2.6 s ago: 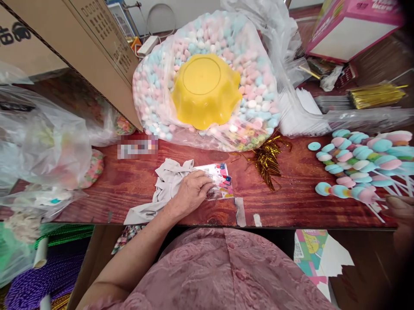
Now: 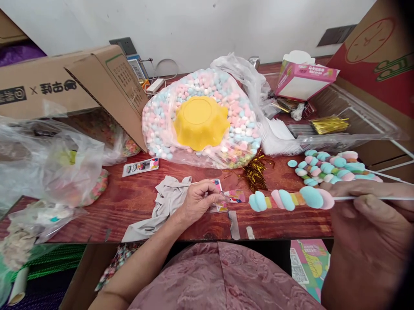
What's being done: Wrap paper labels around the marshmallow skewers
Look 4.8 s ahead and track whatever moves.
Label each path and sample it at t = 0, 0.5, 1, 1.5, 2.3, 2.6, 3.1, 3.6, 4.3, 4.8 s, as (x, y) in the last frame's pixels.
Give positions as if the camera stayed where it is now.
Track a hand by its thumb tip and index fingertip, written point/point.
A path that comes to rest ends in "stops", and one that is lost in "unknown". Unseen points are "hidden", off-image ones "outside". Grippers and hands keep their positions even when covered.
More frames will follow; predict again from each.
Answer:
pastel marshmallow skewer with blue tip: hidden (267, 205) (253, 204) (248, 212) (240, 218) (242, 217) (233, 220) (237, 221) (228, 214) (226, 217)
clear printed wrapper sleeve: (229, 199) (234, 202) (233, 204) (234, 214) (234, 223) (230, 221) (231, 221) (236, 221) (228, 214) (226, 217)
left hand: (226, 197)/(220, 201) (232, 204)/(225, 207) (233, 209)/(231, 208) (250, 228)/(237, 221) (255, 251)/(249, 220) (239, 257)/(243, 209) (250, 249)/(239, 229) (245, 213)/(248, 215) (237, 200)/(232, 207) (230, 200)/(234, 208)

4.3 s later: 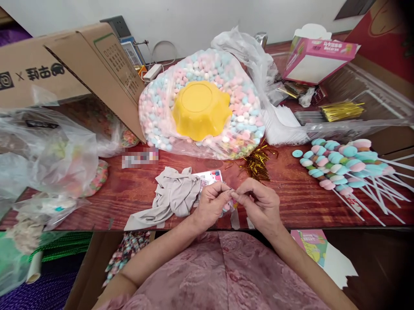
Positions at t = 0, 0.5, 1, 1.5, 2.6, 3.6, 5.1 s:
pastel marshmallow skewer with blue tip: (228, 205) (226, 208) (217, 215) (214, 231) (213, 208) (235, 199) (229, 199)
clear printed wrapper sleeve: (228, 205) (226, 208) (217, 215) (213, 232) (212, 210) (233, 201) (229, 199)
gold twist tie: hidden hidden hidden hidden hidden (258, 185) (230, 186)
left hand: (237, 190)/(233, 197) (230, 191)/(235, 199) (233, 202)/(227, 212) (237, 227)/(225, 236) (226, 193)/(225, 199) (252, 189)/(249, 191) (236, 192)/(233, 204)
right hand: (236, 193)/(238, 196) (233, 193)/(230, 197) (239, 194)/(236, 193) (240, 220)/(235, 226) (255, 185)/(252, 187) (274, 184)/(267, 181) (243, 197)/(242, 188)

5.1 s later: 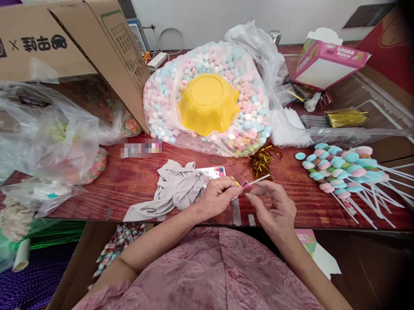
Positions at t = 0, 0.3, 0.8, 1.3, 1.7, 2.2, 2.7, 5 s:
pastel marshmallow skewer with blue tip: (235, 195) (239, 200) (221, 228) (240, 201) (254, 181) (216, 200) hidden hidden
clear printed wrapper sleeve: (235, 195) (239, 200) (219, 227) (239, 201) (254, 181) (216, 200) hidden hidden
gold twist tie: (237, 183) (243, 188) (242, 195) (242, 202) (241, 208) hidden hidden hidden
left hand: (244, 189)/(239, 200) (251, 198)/(243, 209) (251, 244)/(244, 239) (249, 203)/(248, 206) (250, 175)/(256, 166) (224, 207)/(220, 212) (141, 242)/(147, 233) (212, 183)/(214, 188)
right hand: (249, 194)/(250, 185) (246, 200)/(247, 203) (257, 235)/(243, 233) (252, 202)/(250, 208) (242, 196)/(242, 207) (223, 197)/(221, 204) (223, 213)/(215, 214) unknown

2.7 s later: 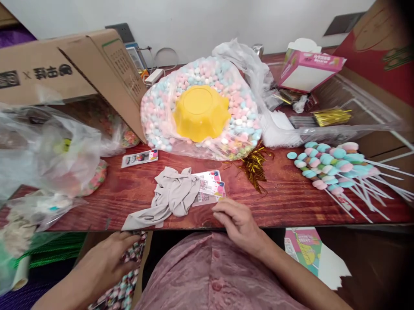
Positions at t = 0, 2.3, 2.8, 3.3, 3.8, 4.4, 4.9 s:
pastel marshmallow skewer with pink tip: hidden (303, 192) (296, 188) (258, 184) (239, 190) (237, 192) (231, 189)
left hand: (139, 248)/(145, 239) (206, 187)/(210, 191) (208, 184)/(207, 184) (208, 184)/(209, 185) (209, 184)/(210, 185) (210, 187)/(213, 188) (211, 187)/(213, 189)

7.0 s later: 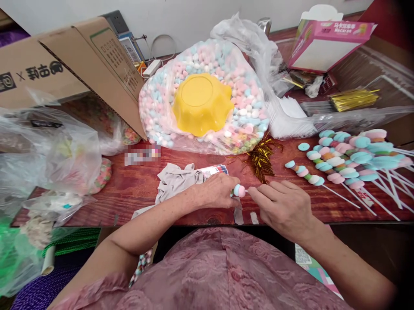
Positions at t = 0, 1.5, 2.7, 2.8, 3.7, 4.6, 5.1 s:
pastel marshmallow skewer with pink tip: (234, 191) (228, 197) (226, 198) (226, 197) (225, 200) (226, 195) (226, 199)
left hand: (238, 203)/(233, 196) (228, 223)/(221, 208) (224, 201)/(221, 194) (224, 203)/(222, 195) (230, 229)/(228, 214) (232, 207)/(227, 196) (231, 216)/(228, 204)
right hand: (259, 194)/(251, 194) (263, 196)/(252, 193) (247, 201)/(244, 208) (245, 201)/(241, 206) (253, 198)/(243, 199) (252, 194)/(250, 198) (253, 196)/(248, 200)

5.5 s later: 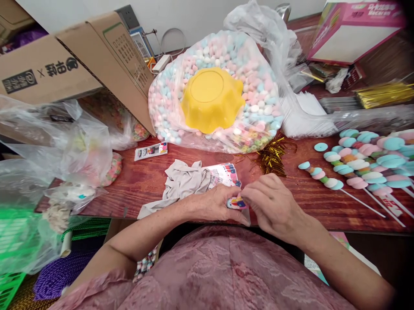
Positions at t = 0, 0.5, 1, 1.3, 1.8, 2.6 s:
pastel marshmallow skewer with pink tip: (235, 203) (230, 208) (226, 213) (215, 217) (210, 241) hidden
clear printed wrapper sleeve: (235, 203) (230, 208) (226, 213) (215, 217) (210, 241) hidden
left hand: (249, 225)/(244, 210) (248, 198)/(243, 210) (239, 193)/(242, 204) (237, 203)/(228, 215) (244, 242)/(229, 243) (227, 222)/(225, 230)
right hand: (253, 199)/(241, 199) (251, 195)/(240, 193) (240, 193)/(238, 199) (238, 193)/(234, 196) (249, 225)/(246, 231) (235, 214)/(237, 225)

